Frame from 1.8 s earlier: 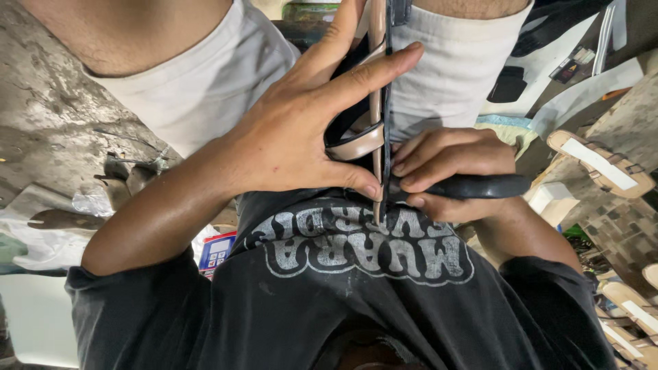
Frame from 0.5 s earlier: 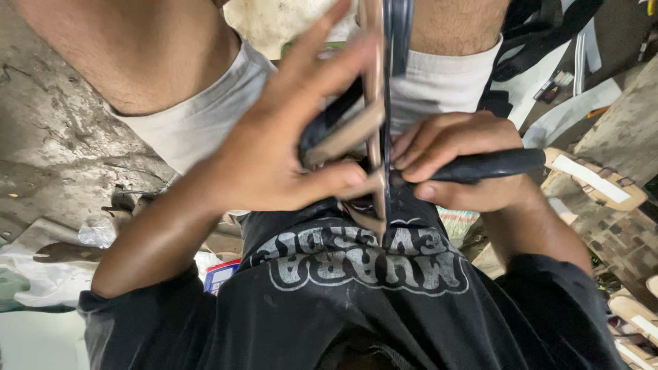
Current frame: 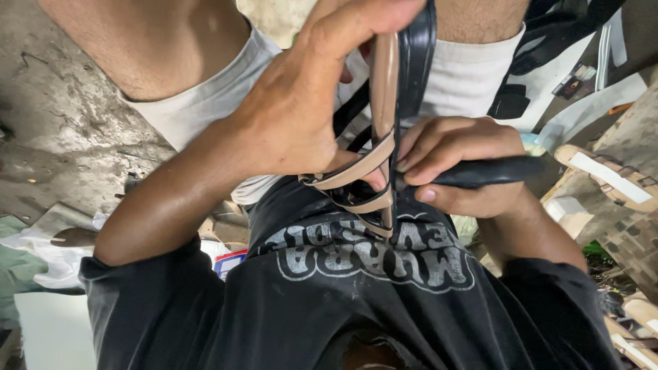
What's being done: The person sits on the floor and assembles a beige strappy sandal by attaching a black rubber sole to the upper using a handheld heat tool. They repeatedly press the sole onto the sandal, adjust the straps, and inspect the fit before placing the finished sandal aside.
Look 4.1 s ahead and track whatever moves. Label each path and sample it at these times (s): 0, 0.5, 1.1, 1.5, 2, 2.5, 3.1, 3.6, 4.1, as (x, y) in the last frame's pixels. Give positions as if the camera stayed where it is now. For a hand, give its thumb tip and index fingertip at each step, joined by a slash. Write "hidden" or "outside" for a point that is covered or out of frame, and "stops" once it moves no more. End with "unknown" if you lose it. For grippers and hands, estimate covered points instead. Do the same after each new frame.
beige strappy sandal with black sole: (385, 123) (385, 131) (401, 142) (403, 150) (407, 95) (444, 21) (378, 84) (434, 59) (391, 56)
black T-shaped hand tool: (473, 172) (481, 173) (514, 170) (510, 174) (428, 153) (505, 197) stops
left hand: (374, 180)/(374, 32) (371, 150)/(384, 27) (383, 152)/(409, 47) (399, 150)/(424, 62) (380, 178)/(431, 74) (423, 112)/outside (384, 17)/outside (348, 41)/outside outside
right hand: (418, 194)/(415, 177) (417, 182)/(418, 166) (436, 173)/(439, 154) (420, 177)/(428, 160) (428, 179)/(430, 135) (410, 176)/(429, 75) (405, 145)/(397, 136) (474, 181)/(476, 148) (397, 72)/(403, 72)

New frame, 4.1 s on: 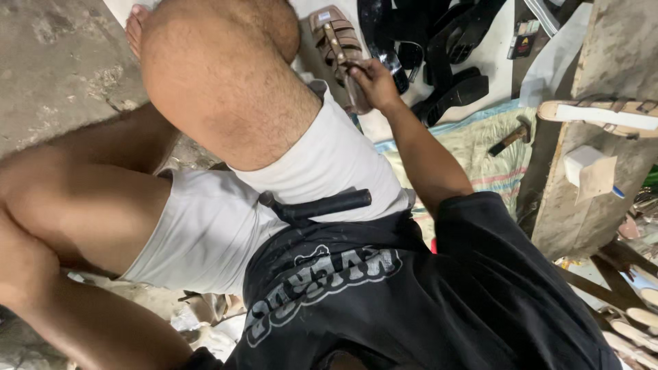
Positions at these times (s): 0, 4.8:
left hand: outside/(1, 189) outside

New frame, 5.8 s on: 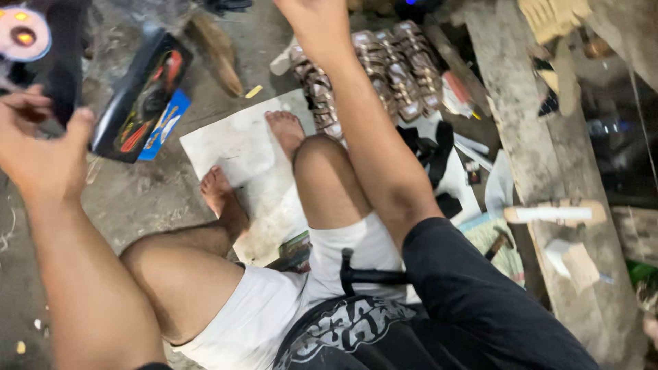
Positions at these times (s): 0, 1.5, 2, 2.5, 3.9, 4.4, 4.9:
black rubber sole: (65, 62) (367, 221) stops
left hand: (81, 117)/(45, 103) (272, 192)/(264, 180) (265, 186)/(256, 176) (264, 209)/(255, 196) (343, 151)/(313, 123) (334, 160)/(303, 135) (261, 117)/(192, 98)

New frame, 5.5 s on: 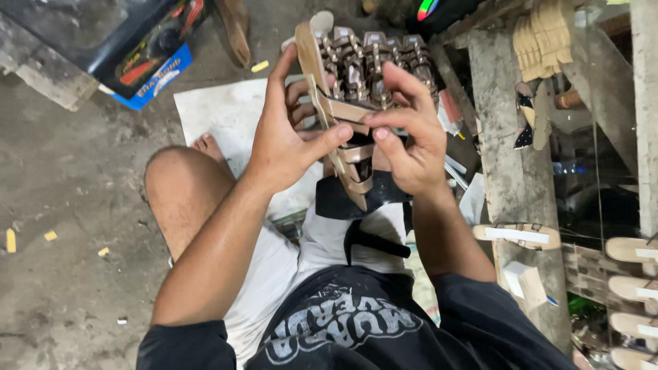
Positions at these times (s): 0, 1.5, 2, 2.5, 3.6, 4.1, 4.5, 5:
black rubber sole: (365, 195) (365, 195) (365, 195) (365, 195) (365, 195) (365, 195) (367, 186) (443, 173)
beige strappy sandal upper: (334, 118) (358, 153) (351, 156) (352, 150) (347, 145) (335, 137) (273, 140) (299, 182)
left hand: (343, 132)/(287, 47) (350, 185)/(343, 157) (349, 184)/(343, 161) (350, 180)/(344, 157) (337, 165)/(337, 145) (334, 161)/(323, 134) (261, 100)/(249, 91) (292, 157)/(285, 138)
right hand: (376, 129)/(368, 116) (381, 178)/(401, 152) (371, 177)/(393, 145) (380, 169)/(414, 135) (368, 172)/(400, 139) (382, 162)/(412, 134) (404, 183)/(405, 178) (473, 158)/(471, 142)

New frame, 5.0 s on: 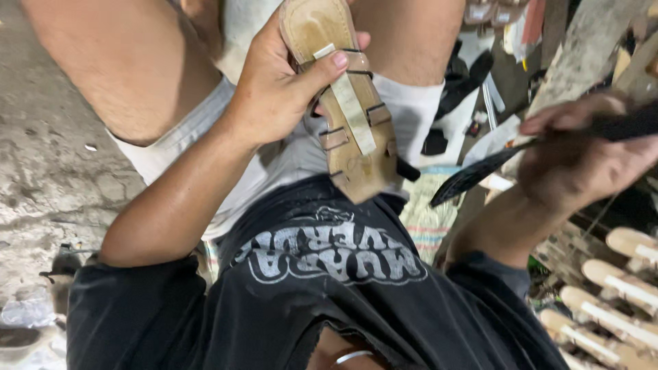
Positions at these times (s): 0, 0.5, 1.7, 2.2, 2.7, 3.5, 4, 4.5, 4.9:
black rubber sole: (545, 142) (370, 154) (377, 162) (359, 120) (385, 111) (354, 102) (320, 129) (337, 132) (348, 132)
beige strappy sandal upper: (342, 98) (329, 121) (348, 104) (374, 75) (371, 80) (347, 72) (324, 104) (348, 85) (349, 79)
left hand: (344, 56)/(341, 18) (288, 102)/(352, 43) (371, 150)/(370, 76) (303, 91)/(290, 28) (343, 173)/(312, 117) (334, 124)/(311, 103) (338, 130)/(332, 54) (326, 113)/(331, 83) (326, 97)/(329, 76)
right hand: (607, 137)/(616, 109) (392, 130)/(397, 94) (388, 156)/(393, 115) (403, 169)/(412, 127) (408, 99)/(419, 71) (390, 68)/(403, 59) (360, 114)/(377, 96) (388, 105)/(401, 88) (379, 94)/(387, 85)

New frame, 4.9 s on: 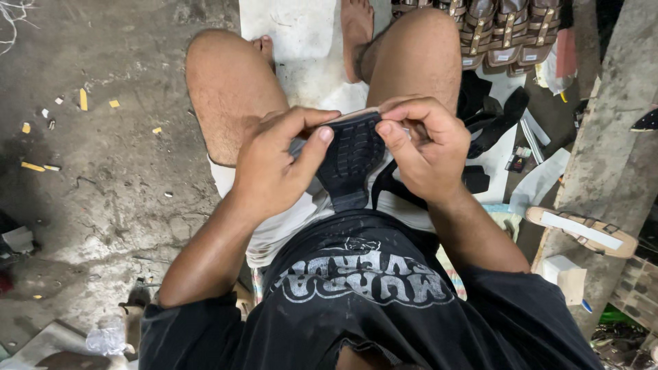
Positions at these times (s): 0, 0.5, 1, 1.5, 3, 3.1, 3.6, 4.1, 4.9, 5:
black rubber sole: (351, 162) (349, 168) (336, 152) (341, 130) (451, 121) (448, 143) (408, 143) (349, 116) stops
beige strappy sandal upper: (355, 114) (359, 122) (333, 179) (325, 150) (414, 143) (433, 187) (399, 212) (351, 131) (356, 134) (356, 134)
left hand: (333, 131)/(335, 113) (347, 128)/(344, 120) (237, 114)/(239, 89) (400, 156)/(402, 131) (418, 170)/(411, 121) (422, 195)/(418, 138) (367, 199)/(369, 162) (333, 155)/(301, 109) (326, 147)/(317, 132) (319, 151)/(318, 133)
right hand: (385, 125)/(391, 116) (377, 132)/(373, 119) (391, 196)/(397, 153) (397, 156)/(409, 125) (480, 203)/(490, 148) (449, 213)/(466, 154) (413, 229)/(403, 169) (348, 131)/(350, 101) (335, 149)/(345, 134) (334, 154)/(347, 136)

